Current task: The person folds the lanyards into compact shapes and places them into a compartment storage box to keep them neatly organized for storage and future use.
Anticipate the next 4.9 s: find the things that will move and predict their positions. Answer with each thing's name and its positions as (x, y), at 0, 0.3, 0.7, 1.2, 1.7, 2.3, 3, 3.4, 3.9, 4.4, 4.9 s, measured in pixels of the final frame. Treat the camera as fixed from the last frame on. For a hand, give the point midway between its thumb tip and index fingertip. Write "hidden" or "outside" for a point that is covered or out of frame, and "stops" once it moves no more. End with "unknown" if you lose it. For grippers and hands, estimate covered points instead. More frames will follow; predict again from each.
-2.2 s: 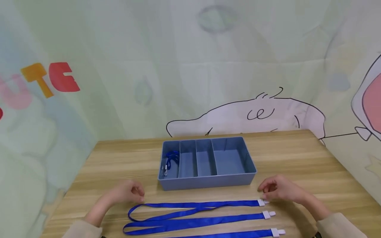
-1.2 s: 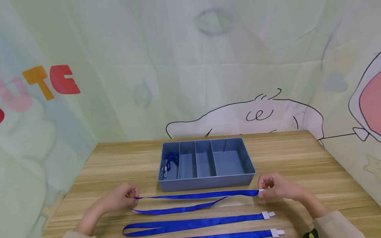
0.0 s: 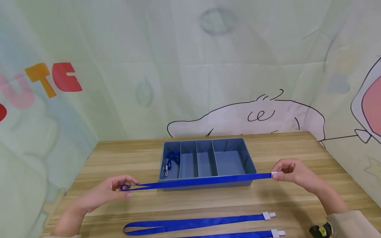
blue lanyard with white clip: (199, 181) (201, 181) (201, 179) (202, 178) (205, 180) (207, 179) (213, 183) (217, 187) (219, 192) (214, 194) (213, 193)
left hand: (129, 188) (128, 184) (125, 182) (127, 181) (129, 184) (128, 183) (141, 178) (156, 173) (174, 172) (190, 173) (204, 174)
right hand: (265, 174) (265, 175) (266, 174) (265, 171) (270, 170) (276, 166) (272, 151) (266, 150) (249, 154) (226, 159) (209, 170)

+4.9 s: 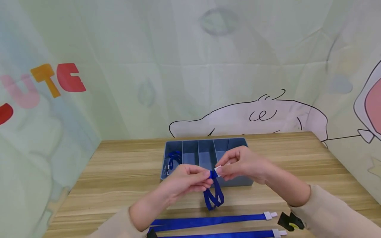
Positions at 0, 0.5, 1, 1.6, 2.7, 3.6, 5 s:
blue lanyard with white clip: (214, 192) (220, 190) (219, 188) (216, 176) (221, 169) (212, 166) (215, 171)
left hand: (205, 173) (208, 178) (205, 174) (201, 164) (188, 170) (178, 167) (180, 169)
right hand: (210, 169) (204, 170) (204, 166) (209, 176) (240, 155) (243, 166) (245, 170)

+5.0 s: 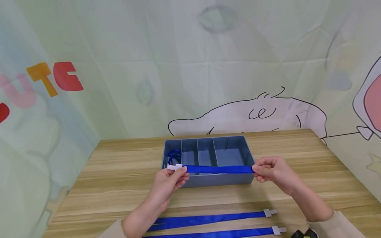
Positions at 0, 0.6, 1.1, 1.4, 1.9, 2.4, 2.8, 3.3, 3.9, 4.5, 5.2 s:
blue lanyard with white clip: (214, 169) (218, 173) (221, 177) (221, 178) (220, 178) (219, 178) (218, 178) (219, 177) (223, 180) (220, 178) (219, 180)
left hand: (180, 168) (185, 171) (190, 170) (197, 170) (207, 173) (212, 176) (212, 175) (207, 175) (207, 180) (203, 176) (201, 177)
right hand: (244, 168) (246, 168) (243, 168) (240, 168) (225, 171) (212, 173) (212, 175) (214, 177) (225, 168) (226, 172) (229, 178)

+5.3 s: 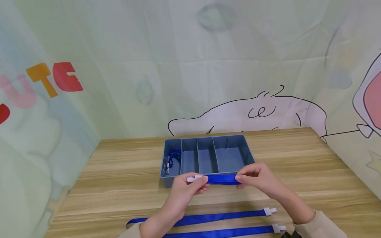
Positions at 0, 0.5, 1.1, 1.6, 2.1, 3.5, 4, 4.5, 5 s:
left hand: (201, 177) (200, 178) (200, 181) (204, 183) (209, 180) stops
right hand: (228, 177) (224, 173) (227, 180) (225, 181) (221, 181) (209, 178) (213, 178) (216, 179) (218, 178)

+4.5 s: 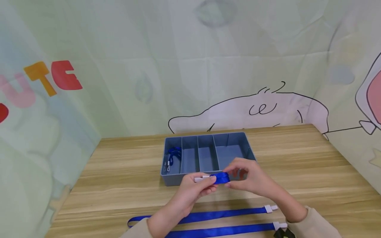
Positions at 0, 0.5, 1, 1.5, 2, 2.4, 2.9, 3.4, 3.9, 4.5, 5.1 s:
blue lanyard with white clip: (217, 178) (218, 178) (217, 177) (219, 183) (219, 184) (219, 182) (215, 178) (212, 176) (206, 170) (200, 160) (191, 148)
left hand: (209, 177) (210, 177) (209, 176) (210, 183) (211, 185) (211, 183) (205, 179) (203, 176) (198, 171) (192, 160) (184, 149)
right hand: (216, 178) (219, 177) (216, 174) (217, 180) (217, 181) (217, 179) (235, 153) (242, 149) stops

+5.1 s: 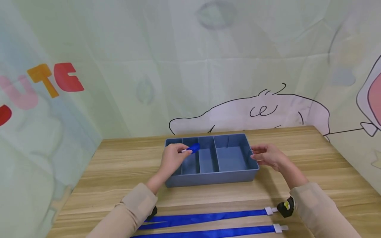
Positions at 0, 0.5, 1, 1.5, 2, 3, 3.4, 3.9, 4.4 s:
left hand: (184, 150) (183, 145) (186, 149) (189, 153) (190, 154) (141, 203) (155, 220) (137, 219) (128, 214)
right hand: (242, 153) (242, 152) (242, 152) (242, 152) (242, 152) (251, 194) (245, 209) (254, 211) (257, 209)

